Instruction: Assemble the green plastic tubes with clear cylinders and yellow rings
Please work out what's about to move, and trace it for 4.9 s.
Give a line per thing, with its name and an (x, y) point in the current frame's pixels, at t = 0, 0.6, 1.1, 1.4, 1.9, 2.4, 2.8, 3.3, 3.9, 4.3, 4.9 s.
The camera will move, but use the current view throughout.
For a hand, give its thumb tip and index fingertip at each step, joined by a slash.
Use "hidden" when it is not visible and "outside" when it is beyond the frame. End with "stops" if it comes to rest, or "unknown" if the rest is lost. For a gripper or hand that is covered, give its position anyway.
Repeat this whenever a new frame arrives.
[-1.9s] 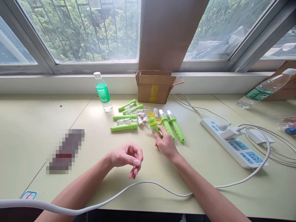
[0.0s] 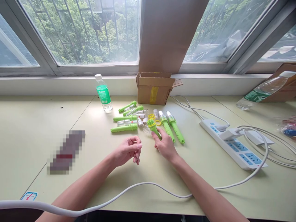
clear plastic cap: (147, 131) (147, 131) (148, 145) (146, 142) (135, 134) (131, 133) (133, 136) (134, 141) hidden hidden hidden
small white and clear cylinder: (140, 123) (140, 123) (140, 123) (140, 123) (140, 123) (140, 123) (140, 123) (140, 123) hidden hidden (148, 133)
left hand: (142, 146)/(138, 147) (143, 142)/(142, 134) (144, 149)/(147, 137) (144, 146)/(144, 140) (140, 139)/(137, 135) (137, 135)/(132, 129) (139, 138)/(131, 134) (140, 141)/(137, 139) (142, 125)/(143, 122) (142, 125)/(145, 124) (143, 140)/(151, 130)
right hand: (153, 133)/(152, 132) (155, 132)/(153, 131) (154, 133)/(152, 132) (155, 134)/(153, 133) (158, 133)/(155, 137) (154, 135)/(152, 133) (153, 135)/(151, 131) (153, 134)/(151, 131) stops

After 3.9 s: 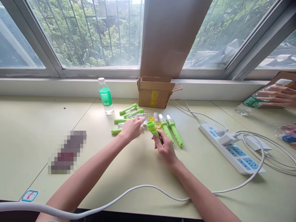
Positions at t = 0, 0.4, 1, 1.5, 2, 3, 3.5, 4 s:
green plastic tube with yellow ring: (155, 132) (155, 132) (156, 132) (157, 132) (152, 136) (149, 142) (148, 141) (146, 142)
clear plastic cap: hidden hidden hidden hidden hidden (130, 140) (124, 134) (128, 137)
small white and clear cylinder: hidden hidden (148, 136) (150, 141) (131, 130) (136, 136) (133, 135) hidden
left hand: (142, 128)/(143, 124) (142, 128)/(145, 127) (143, 142)/(151, 133) (145, 142)/(153, 138) (132, 134)/(132, 131) (134, 139)/(139, 132) (131, 132)/(132, 126) (132, 135)/(132, 126)
right hand: (154, 136)/(152, 133) (154, 136)/(153, 133) (154, 136)/(153, 132) (155, 136)/(154, 133) (150, 139)/(149, 133) (148, 144)/(146, 138) stops

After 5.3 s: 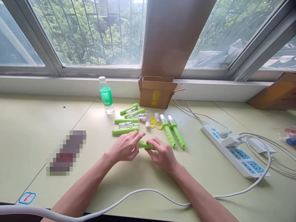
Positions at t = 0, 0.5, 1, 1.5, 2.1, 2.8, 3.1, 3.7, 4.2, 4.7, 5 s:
green plastic tube with yellow ring: (148, 146) (148, 142) (147, 142) (149, 140) (149, 140) (149, 140) (149, 141) (148, 142) (151, 139) (149, 140) (149, 142)
clear plastic cap: hidden (133, 136) (130, 133) (132, 130) (132, 130) (131, 132) (131, 132) (132, 132) stops
left hand: (139, 146)/(145, 135) (139, 138)/(135, 128) (135, 130)/(132, 125) (135, 130)/(130, 123) (136, 130)/(130, 123) (134, 128)/(130, 125) (135, 128)/(130, 125) (135, 130)/(132, 124) (134, 127)/(137, 127) stops
right hand: (148, 148)/(146, 144) (150, 145)/(148, 140) (149, 147)/(149, 141) (149, 145)/(151, 139) (151, 143)/(150, 141) (152, 143)/(151, 139) (150, 145)/(150, 140) (149, 143)/(146, 145) (151, 142)/(150, 137) (149, 144)/(148, 143) (148, 144)/(150, 151)

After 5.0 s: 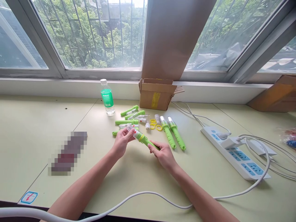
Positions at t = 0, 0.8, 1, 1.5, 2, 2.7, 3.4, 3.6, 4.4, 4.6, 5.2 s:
green plastic tube with yellow ring: (149, 143) (149, 142) (148, 143) (147, 147) (149, 147) (147, 143) (150, 149) (148, 147) (148, 143) (148, 144) (148, 149)
right hand: (149, 145)/(150, 152) (150, 145)/(149, 139) (150, 147)/(148, 140) (148, 146)/(151, 156) (149, 143)/(148, 152) (147, 148)/(146, 143) (150, 144)/(146, 151) (149, 143)/(146, 151) (147, 147)/(146, 140) (147, 149)/(145, 145) (148, 146)/(149, 156)

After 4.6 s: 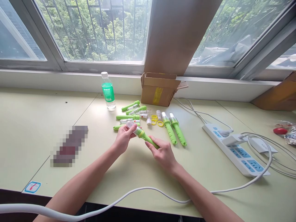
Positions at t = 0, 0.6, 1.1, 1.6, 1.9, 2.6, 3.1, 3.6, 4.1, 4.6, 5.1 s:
green plastic tube with yellow ring: (148, 139) (149, 144) (150, 139) (149, 141) (147, 143) (154, 133) (186, 123) (187, 130) (185, 131) (187, 130) (190, 134)
clear plastic cap: (134, 128) (134, 127) (135, 126) (136, 127) (135, 127) (142, 122) (178, 110) (181, 120) (180, 120) (181, 120) (184, 120)
left hand: (137, 125)/(139, 126) (137, 125)/(139, 126) (138, 126)/(140, 125) (138, 127)/(139, 128) (138, 127)/(139, 128) (140, 130)/(141, 129) (142, 136)/(143, 132) (143, 137)/(144, 135) stops
right hand: (148, 144)/(145, 140) (149, 141)/(150, 151) (149, 142)/(148, 135) (148, 143)/(150, 150) (147, 141)/(148, 151) (155, 137)/(153, 132) (185, 127)/(188, 122) (187, 131)/(189, 131) (185, 132)/(188, 131) (186, 130)/(190, 128) (177, 129)/(179, 124)

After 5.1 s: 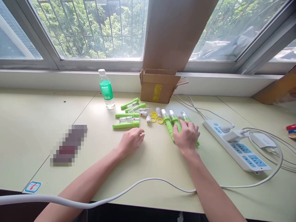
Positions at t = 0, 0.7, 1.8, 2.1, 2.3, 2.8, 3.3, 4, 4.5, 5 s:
green plastic tube: (126, 125) (126, 126) (130, 132) (132, 132) (134, 132) (140, 131) stops
left hand: (143, 135)/(144, 134) (134, 129)/(136, 124) (140, 135)/(139, 129) (142, 136)/(141, 130) (144, 135)/(143, 130) (143, 135)/(143, 129) (142, 134)/(142, 125) (141, 133)/(142, 125) (142, 134)/(143, 126) (143, 135)/(141, 127)
right hand: (177, 126)/(179, 121) (176, 126)/(178, 121) (152, 136)/(149, 129) (152, 136)/(148, 130) (152, 136)/(149, 129) (152, 136)/(149, 129) (151, 138)/(149, 129) (154, 130)/(151, 125) (154, 129)/(149, 126) (157, 127)/(152, 122)

